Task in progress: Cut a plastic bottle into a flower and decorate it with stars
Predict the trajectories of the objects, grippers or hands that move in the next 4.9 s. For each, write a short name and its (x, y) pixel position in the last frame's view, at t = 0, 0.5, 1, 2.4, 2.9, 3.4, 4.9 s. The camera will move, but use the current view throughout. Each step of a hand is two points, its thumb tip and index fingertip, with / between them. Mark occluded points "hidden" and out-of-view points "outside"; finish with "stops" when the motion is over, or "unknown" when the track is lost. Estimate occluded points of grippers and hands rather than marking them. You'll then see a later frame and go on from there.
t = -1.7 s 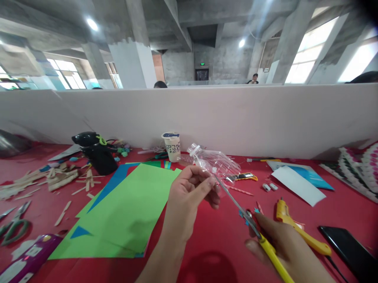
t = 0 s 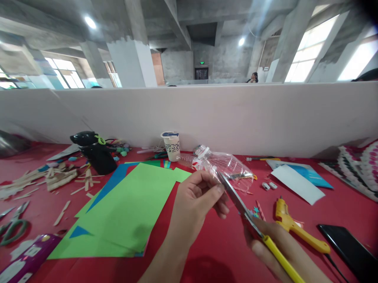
clear plastic bottle top with fringed edge: (223, 169) (221, 169) (222, 170) (224, 172) (228, 176) (228, 175) (205, 159)
left hand: (224, 185)/(220, 189) (219, 182)/(219, 191) (220, 185)/(220, 194) (221, 185)/(222, 198) (224, 186)/(226, 197) (226, 185)/(226, 198) (211, 178)/(205, 177)

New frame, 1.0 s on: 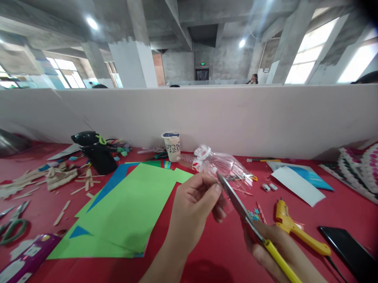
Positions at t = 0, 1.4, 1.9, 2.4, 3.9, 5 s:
clear plastic bottle top with fringed edge: (223, 171) (225, 173) (229, 177) (229, 176) (206, 160) (218, 168)
left hand: (221, 186)/(221, 195) (222, 186)/(223, 199) (226, 187)/(227, 198) (227, 186)/(227, 199) (212, 178)/(206, 178) (216, 180)/(215, 185)
right hand: (251, 244)/(258, 259) (248, 237)/(262, 252) (247, 237)/(262, 252) (243, 238)/(260, 252) (249, 241)/(254, 255) unknown

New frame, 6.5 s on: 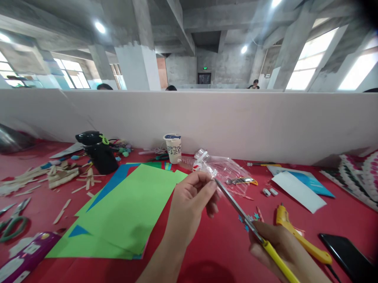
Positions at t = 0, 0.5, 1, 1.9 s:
left hand: (217, 183)/(216, 188) (220, 187)/(220, 193) (220, 192)/(221, 198) (223, 195)/(223, 204)

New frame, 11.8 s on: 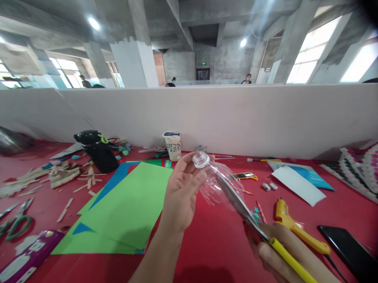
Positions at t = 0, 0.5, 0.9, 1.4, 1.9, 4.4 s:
clear plastic bottle top with fringed edge: (215, 178) (211, 175) (211, 169) (225, 171) (237, 185) (276, 197)
scissors with yellow and red handles: hidden (262, 234) (277, 214) (270, 203) (226, 240) (232, 253)
left hand: (206, 172)/(201, 154) (198, 168)/(193, 153) (195, 163)/(199, 159) (214, 179)/(219, 182) (233, 208)/(228, 206) (270, 224)/(254, 212)

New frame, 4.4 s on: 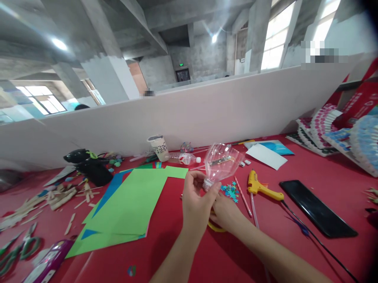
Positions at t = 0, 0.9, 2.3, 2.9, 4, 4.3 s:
clear plastic bottle top with fringed edge: (220, 164) (212, 172) (210, 165) (216, 160) (214, 157) (213, 157)
scissors with yellow and red handles: (214, 219) (210, 207) stops
right hand: (207, 210)/(205, 201) (222, 168)/(220, 155) (222, 167)/(218, 162) (222, 171)/(221, 171) stops

